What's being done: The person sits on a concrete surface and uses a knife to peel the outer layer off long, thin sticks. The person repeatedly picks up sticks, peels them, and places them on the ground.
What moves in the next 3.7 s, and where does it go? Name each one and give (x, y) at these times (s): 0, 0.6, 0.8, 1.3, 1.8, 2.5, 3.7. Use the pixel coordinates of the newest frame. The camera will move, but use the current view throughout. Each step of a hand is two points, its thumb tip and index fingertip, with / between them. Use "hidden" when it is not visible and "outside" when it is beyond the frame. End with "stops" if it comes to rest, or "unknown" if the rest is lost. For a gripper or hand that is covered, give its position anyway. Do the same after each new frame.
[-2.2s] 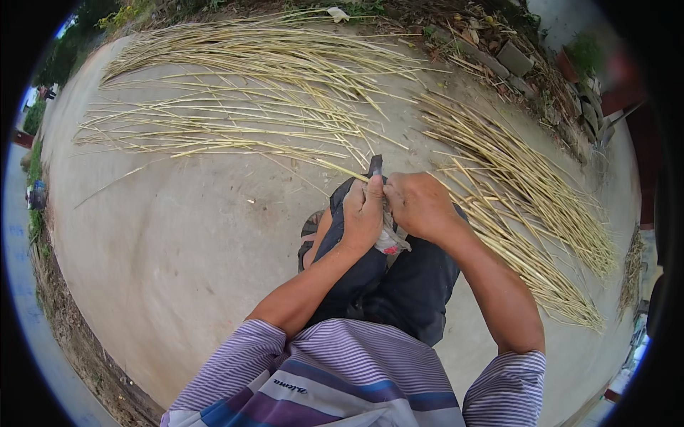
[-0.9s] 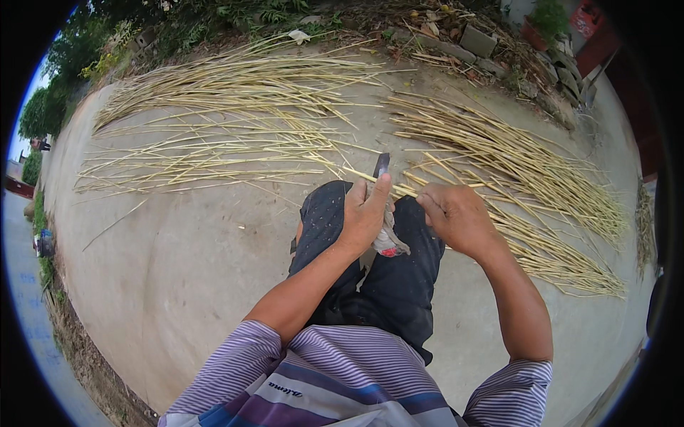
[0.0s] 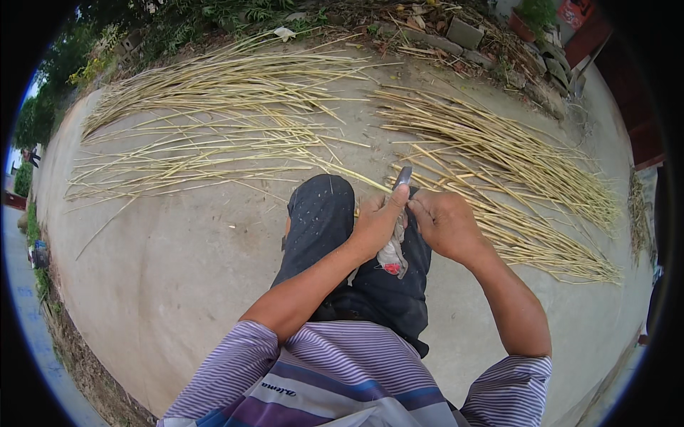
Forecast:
knife with cloth-wrapped handle: (399, 210) (404, 211) (402, 213) (396, 232) (407, 257) (210, 178) (185, 206)
long thin reed stick: (326, 165) (323, 173) (322, 167) (307, 166) (303, 168) (216, 173) (203, 156)
left hand: (400, 186)/(397, 207) (404, 189)/(409, 213) (406, 197)/(406, 208) (407, 210)/(408, 210) (430, 242)/(423, 236) (197, 160)/(210, 165) (178, 190)/(186, 200)
right hand: (416, 206)/(421, 214) (430, 210)/(437, 216) (425, 215)/(435, 221) (351, 183)/(364, 177) (327, 176)/(330, 189) (311, 201)/(318, 208) (275, 157)/(278, 158)

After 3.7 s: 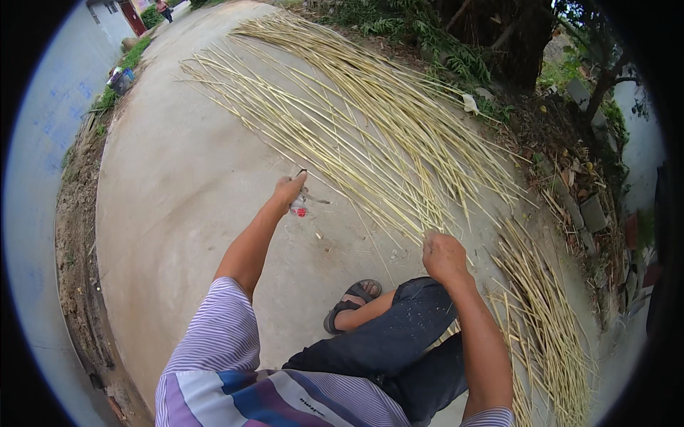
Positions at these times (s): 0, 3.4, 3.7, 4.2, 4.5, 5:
knife with cloth-wrapped handle: (300, 192) hidden hidden (405, 249) (485, 300) (454, 313)
long thick reed stalk: hidden (470, 384) (490, 390) (530, 377) (517, 369) (522, 385)
left hand: (306, 174)/(304, 187) (338, 293)/(333, 293) (335, 281)/(330, 283) (419, 231)/(416, 235) (496, 280)/(486, 292) (468, 321)/(458, 304)
right hand: (430, 245)/(429, 246) (456, 377)/(460, 375) (480, 380)/(482, 378) (525, 370)/(532, 366) (518, 374)/(531, 361) (502, 363)/(513, 349)

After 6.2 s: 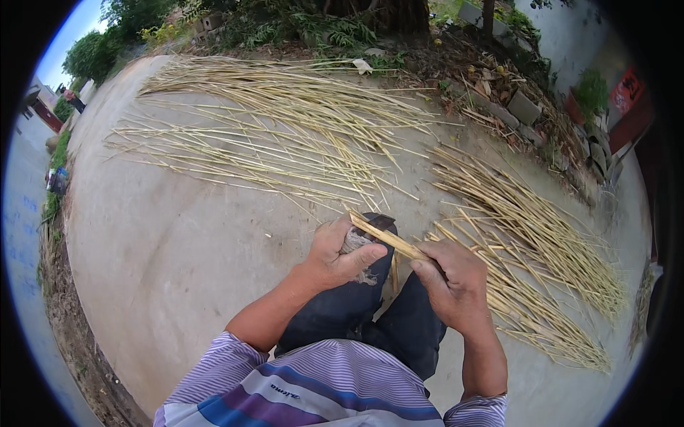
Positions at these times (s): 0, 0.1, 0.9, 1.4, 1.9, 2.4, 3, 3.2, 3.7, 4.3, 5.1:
knife with cloth-wrapped handle: (362, 237) (386, 255) (400, 271) (364, 227) (380, 247) (350, 217) (378, 230) (397, 244) (401, 256) (341, 213) (346, 219)
long thick reed stalk: (465, 280) (463, 286) (439, 274) (429, 248) (408, 248) (412, 243) (408, 233) (396, 235) (384, 237) (380, 221) (376, 223)
left hand: (388, 251)/(378, 225) (397, 259)/(391, 240) (406, 272)/(403, 267) (373, 226)/(371, 223) (386, 240)/(378, 238) (362, 213)/(360, 231) (384, 223)/(377, 231) (402, 241)/(387, 243) (405, 251)/(391, 248) (358, 210)/(357, 229) (344, 205)/(353, 220)
right hand: (414, 265)/(418, 248) (407, 265)/(411, 251) (418, 271)/(417, 268) (432, 266)/(430, 263) (412, 261)/(418, 255) (427, 260)/(433, 255) (430, 255)/(437, 249) (422, 258)/(429, 251) (419, 266)/(425, 251) (430, 266)/(435, 257) (430, 269)/(435, 264)

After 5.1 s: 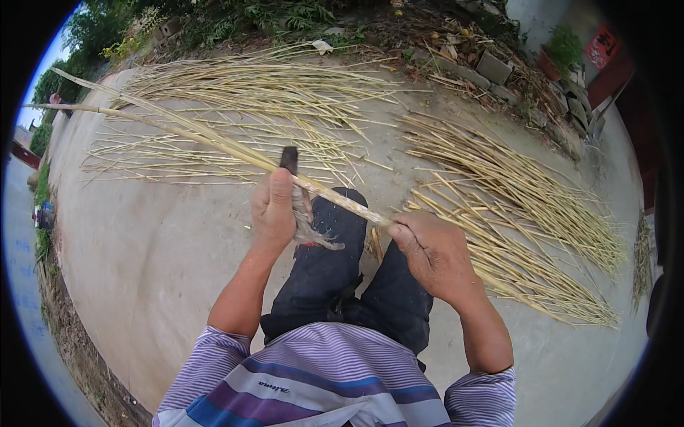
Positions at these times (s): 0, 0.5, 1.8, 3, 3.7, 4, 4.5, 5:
knife with cloth-wrapped handle: (296, 194) (311, 213) (271, 233) (245, 257) (223, 240) (242, 242) (257, 250) (230, 244)
long thick reed stalk: (326, 193) (306, 200) (246, 216) (220, 246) (227, 232) (235, 233) (232, 241) (228, 232)
left hand: (290, 180)/(306, 195) (320, 207)/(322, 220) (248, 221)/(274, 229) (222, 252)/(253, 252) (215, 232)/(241, 242) (227, 232)/(251, 243) (237, 239)/(263, 250) (213, 231)/(237, 239)
right hand: (389, 235)/(396, 229) (379, 238)/(389, 233) (321, 247)/(333, 242) (253, 258)/(257, 250) (268, 244)/(276, 240) (264, 240)/(270, 237) (264, 251)/(270, 246) (281, 241)/(291, 237)

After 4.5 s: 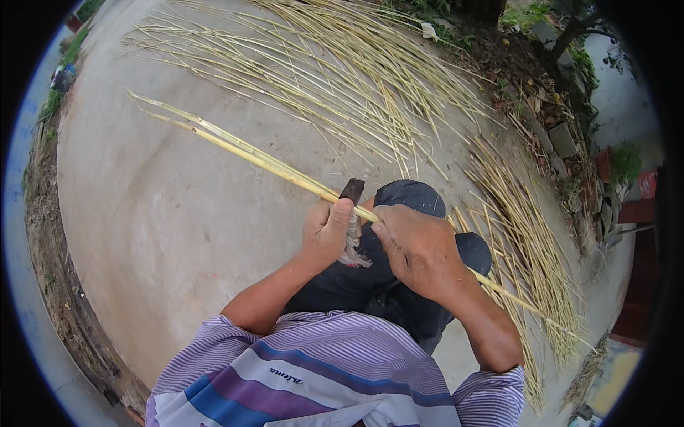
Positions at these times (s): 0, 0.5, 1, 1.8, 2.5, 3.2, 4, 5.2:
knife with cloth-wrapped handle: (351, 218) (310, 194) (366, 227) (349, 217) (321, 189) (328, 187) (363, 216) (358, 212)
long thick reed stalk: (331, 197) (326, 184) (328, 196) (308, 174) (331, 177) (337, 174) (334, 176) (330, 172)
left hand: (337, 197)/(351, 219) (299, 171)/(317, 191) (359, 205)/(363, 223) (355, 187)/(357, 215) (327, 170)/(332, 194) (325, 161)/(333, 188) (368, 195)/(369, 218) (361, 192)/(363, 211)
right hand: (381, 231)/(389, 228) (404, 228)/(412, 228) (379, 224)/(390, 226) (394, 219)/(398, 222) (403, 226)/(407, 231) (407, 221)/(412, 226) (394, 221)/(394, 225) (398, 224)/(403, 228)

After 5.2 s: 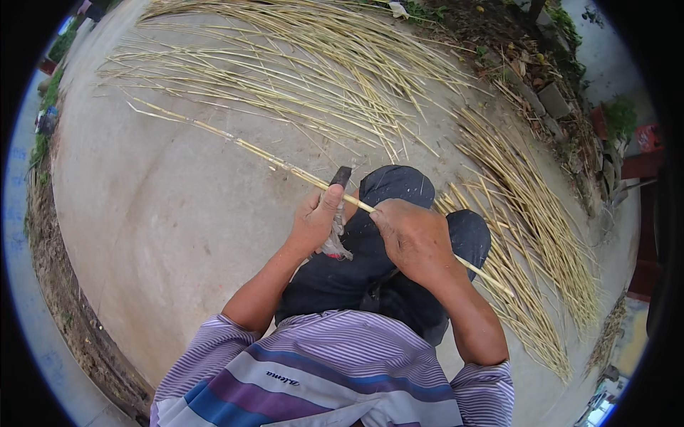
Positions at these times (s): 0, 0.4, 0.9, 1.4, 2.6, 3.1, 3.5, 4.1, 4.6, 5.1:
knife with cloth-wrapped handle: (337, 209) (323, 201) (353, 217) (350, 216) (319, 242) (311, 145) (303, 157) (314, 104) (261, 226) hidden
long thick reed stalk: (299, 173) (295, 171) (289, 168) (281, 162) (202, 161) (222, 66) (222, 110) hidden hidden hidden
left hand: (336, 189)/(343, 207) (327, 181)/(334, 206) (355, 197)/(352, 207) (354, 196)/(356, 210) (324, 215)/(332, 232) (322, 119)/(327, 130) (314, 138)/(319, 146) (330, 104)/(317, 99) (276, 220)/(272, 220) (257, 242)/(260, 235)
right hand: (376, 218)/(383, 220) (384, 220)/(395, 224) (380, 217)/(389, 222) (380, 221)/(391, 227) (365, 226)/(359, 237) (358, 183)/(353, 159) (477, 185)/(483, 167) (431, 303)/(435, 304) (452, 272)/(458, 269) (459, 255)/(464, 251)

